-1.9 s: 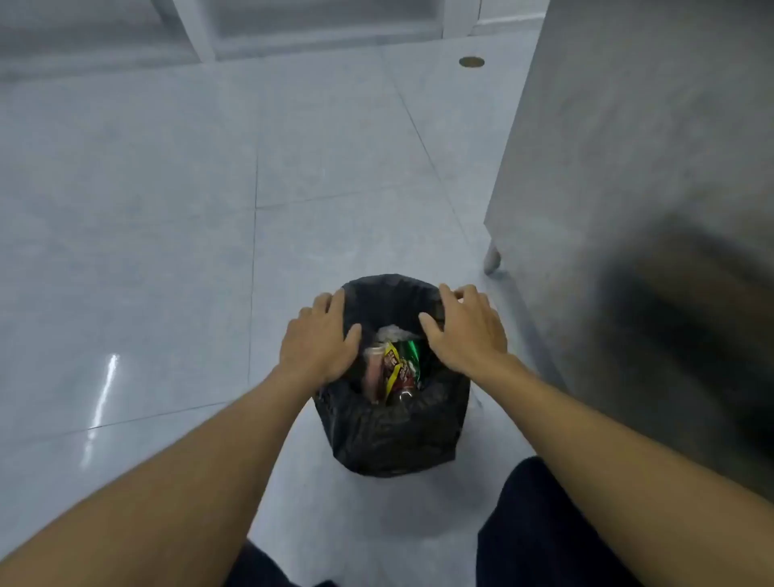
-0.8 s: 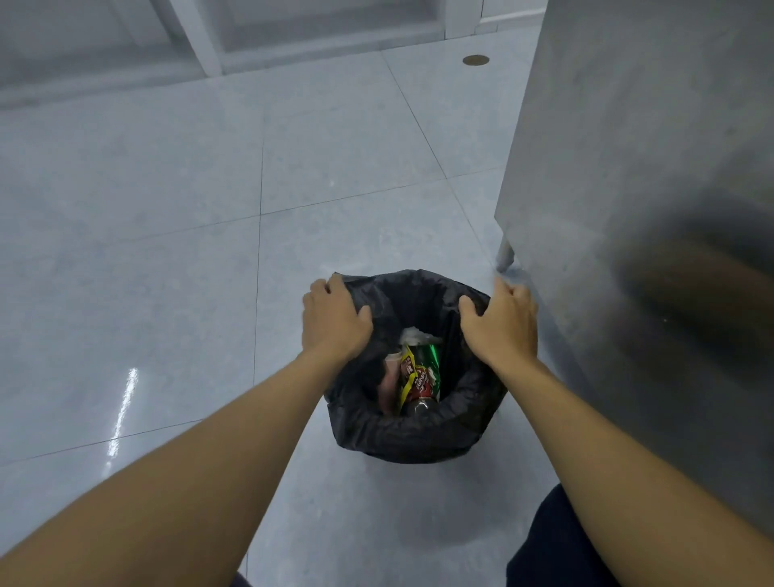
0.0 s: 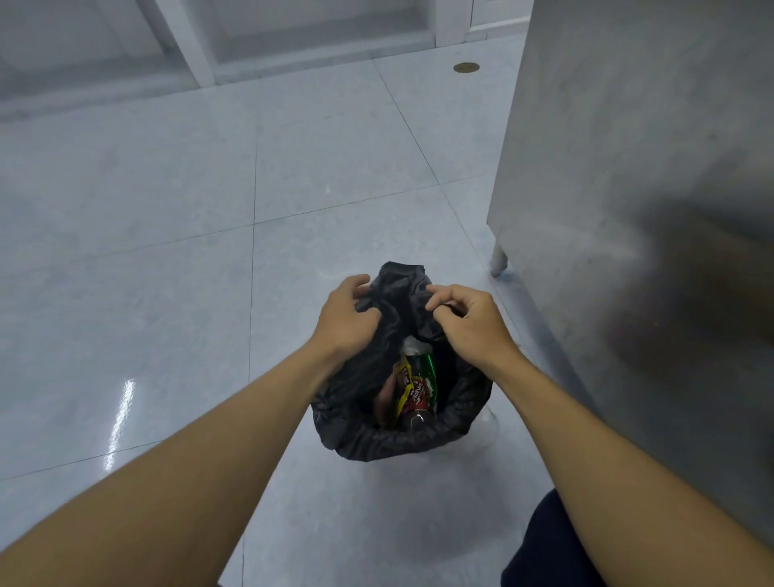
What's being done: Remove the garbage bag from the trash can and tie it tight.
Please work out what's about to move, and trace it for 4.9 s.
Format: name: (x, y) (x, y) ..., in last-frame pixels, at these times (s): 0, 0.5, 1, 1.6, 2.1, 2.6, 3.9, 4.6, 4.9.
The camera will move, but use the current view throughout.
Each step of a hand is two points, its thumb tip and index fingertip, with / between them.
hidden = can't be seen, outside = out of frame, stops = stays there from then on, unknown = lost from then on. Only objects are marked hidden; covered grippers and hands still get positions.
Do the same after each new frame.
black garbage bag: (402, 369) (402, 387) (400, 421) (414, 406) (412, 405) (417, 392) (406, 376) stops
left hand: (370, 313)/(370, 281) (383, 304)/(371, 348) (371, 365)/(352, 316) (407, 361)/(410, 303) (392, 355)/(380, 365) (412, 360)/(413, 300) (400, 340)/(398, 333) (401, 347)/(417, 302) (428, 356)/(421, 314)
right hand: (435, 308)/(423, 311) (430, 307)/(421, 301) (456, 369)/(467, 335) (438, 345)/(414, 305) (423, 392)/(396, 333) (424, 344)/(418, 336) (421, 326)/(416, 352) (414, 332)/(412, 314) (420, 322)/(418, 319)

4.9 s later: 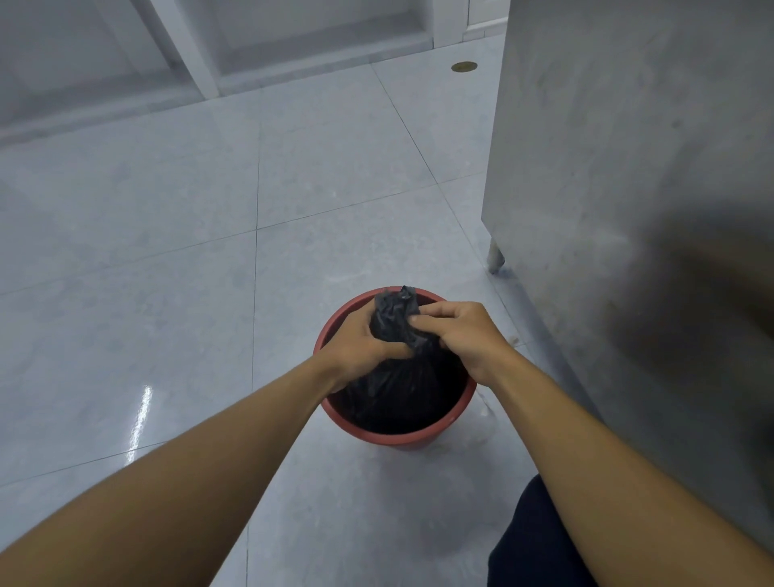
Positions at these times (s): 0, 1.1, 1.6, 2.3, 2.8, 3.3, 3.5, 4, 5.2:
black garbage bag: (398, 373) (414, 387) (412, 390) (408, 378) (405, 377) (410, 379) (408, 381) (402, 380) (406, 369)
thin whitish tie string: (513, 343) (513, 343) (476, 307) (427, 259) (425, 321) (419, 325) (413, 321) (408, 351) (411, 363)
left hand: (416, 351)/(410, 311) (439, 346)/(395, 303) (416, 343)/(414, 345) (407, 337)/(408, 329) (408, 331)/(398, 319) (410, 339)/(404, 304) (403, 333)/(405, 327) (394, 299)/(357, 313) (377, 323)/(401, 329)
right hand: (408, 319)/(407, 316) (484, 416)/(481, 402) (485, 398)/(483, 399) (436, 282)/(433, 282) (411, 327)/(402, 321) (419, 324)/(413, 319) (420, 322)/(415, 317) (403, 359)/(399, 361) (398, 341)/(393, 345)

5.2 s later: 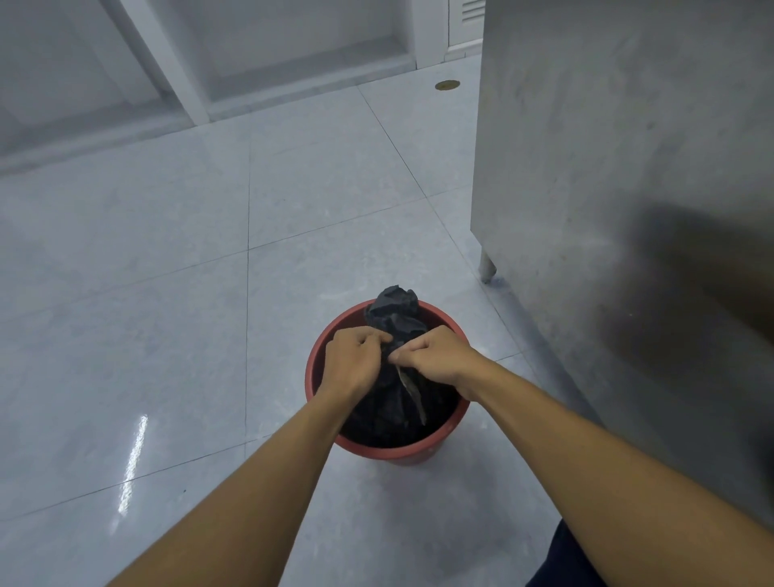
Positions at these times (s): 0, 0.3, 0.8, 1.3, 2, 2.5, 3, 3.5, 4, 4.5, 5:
thin whitish tie string: (403, 375) (385, 361) (391, 369) (399, 377) (402, 370) (404, 365) (404, 359) (394, 362) (392, 356) stops
left hand: (369, 337)/(393, 342) (374, 349)/(380, 353) (393, 351)/(396, 352) (405, 364)/(395, 354) (394, 358)/(398, 365) (393, 348)/(387, 354) (392, 343)/(385, 352) (385, 348)/(389, 350) (385, 350)/(383, 343) (388, 348)/(384, 340) (389, 352)/(394, 343)
right hand: (391, 355)/(386, 359) (393, 351)/(391, 360) (399, 347)/(398, 351) (398, 357)/(395, 360) (404, 371)/(407, 355) (396, 355)/(401, 358) (402, 348)/(404, 351) (396, 342)/(394, 352) (393, 342)/(392, 346) (397, 332)/(391, 345) (391, 349)/(387, 355)

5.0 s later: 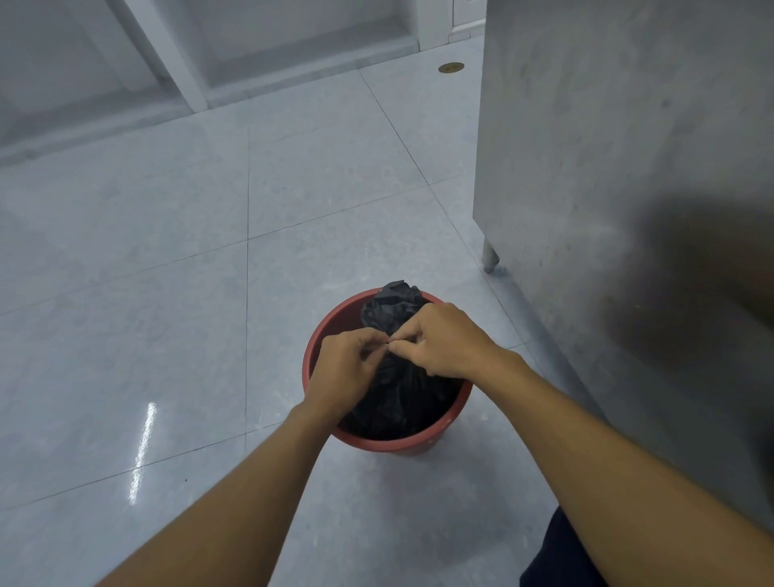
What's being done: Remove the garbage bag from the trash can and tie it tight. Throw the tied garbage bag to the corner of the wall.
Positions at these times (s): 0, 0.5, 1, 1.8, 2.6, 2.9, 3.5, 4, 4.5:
black garbage bag: (393, 380) (393, 380) (393, 380) (368, 361) hidden hidden hidden hidden hidden
thin whitish tie string: (388, 344) (392, 356) (391, 352) (376, 330) hidden hidden hidden hidden hidden
left hand: (387, 344)/(392, 335) (366, 345)/(366, 351) (361, 352)/(360, 335) (371, 335)/(359, 297) unknown
right hand: (389, 341)/(385, 348) (420, 364)/(419, 371) (425, 366)/(436, 350) (387, 333)/(384, 292) unknown

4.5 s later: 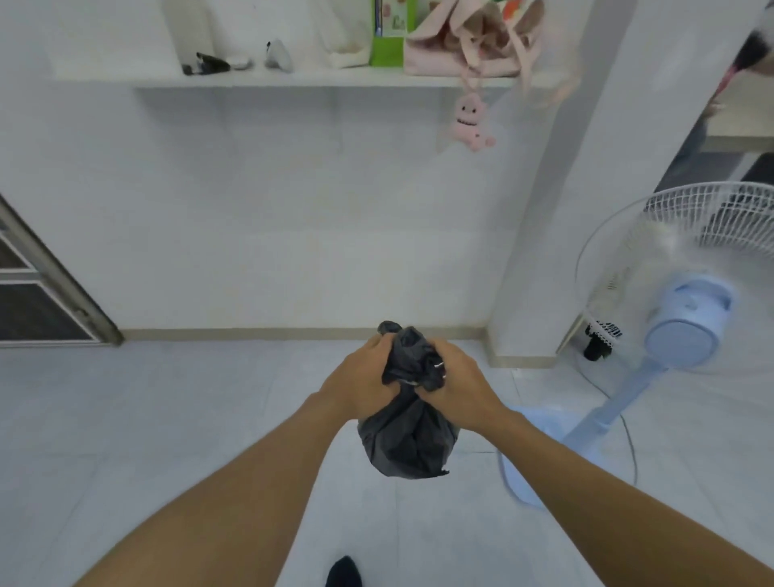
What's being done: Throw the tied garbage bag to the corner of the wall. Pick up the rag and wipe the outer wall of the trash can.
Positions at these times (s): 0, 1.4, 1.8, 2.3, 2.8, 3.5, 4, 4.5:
black garbage bag: (408, 414) (410, 323) (410, 323) (410, 323) (410, 323) hidden hidden hidden
thin whitish tie string: (409, 384) (409, 313) (409, 313) hidden hidden hidden hidden hidden
left hand: (395, 379)/(404, 343) (399, 301)/(401, 288) (398, 298)/(400, 286) (422, 273)/(426, 259) (588, 326)/(599, 302) unknown
right hand: (415, 383)/(416, 358) (415, 312)/(422, 298) (419, 305)/(430, 297) (453, 285)/(474, 280) (628, 357)/(672, 361) unknown

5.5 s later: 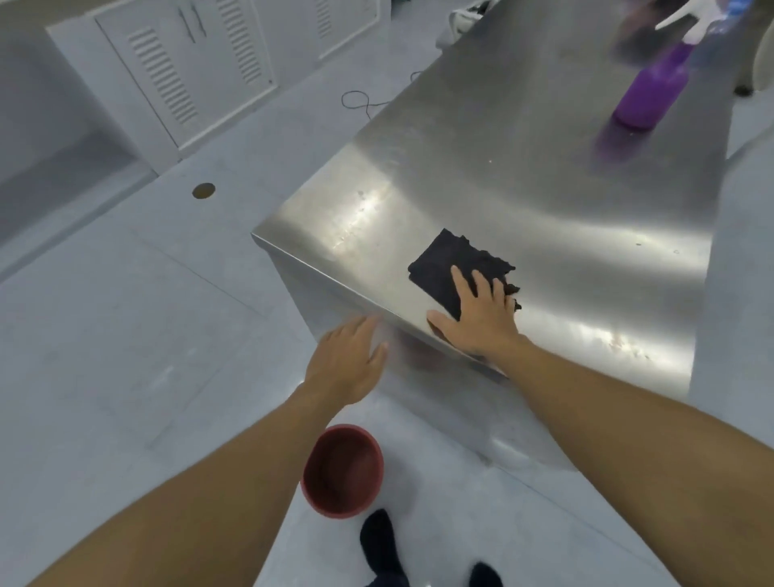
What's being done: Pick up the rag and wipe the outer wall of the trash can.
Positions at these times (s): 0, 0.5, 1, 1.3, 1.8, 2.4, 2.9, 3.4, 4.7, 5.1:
black rag: (460, 271) (400, 320) (378, 403) (373, 412) (367, 418) (359, 422) (358, 427) (369, 440) (369, 428) (370, 427)
left hand: (382, 342)/(374, 316) (369, 376)/(351, 353) (350, 441)/(335, 422) (362, 454)/(347, 447) (374, 471)/(370, 482) (334, 448)/(335, 459) (323, 454)/(326, 461) (320, 451)/(319, 453) (330, 456)/(337, 463) (325, 454)/(319, 450)
right hand: (430, 310)/(456, 268) (407, 338)/(406, 326) (387, 407)/(388, 405) (379, 415)/(380, 414) (373, 423)/(373, 420) (367, 425)/(365, 425) (365, 432)/(363, 429) (370, 430)/(369, 423) (373, 434)/(368, 424) (377, 430)/(374, 424)

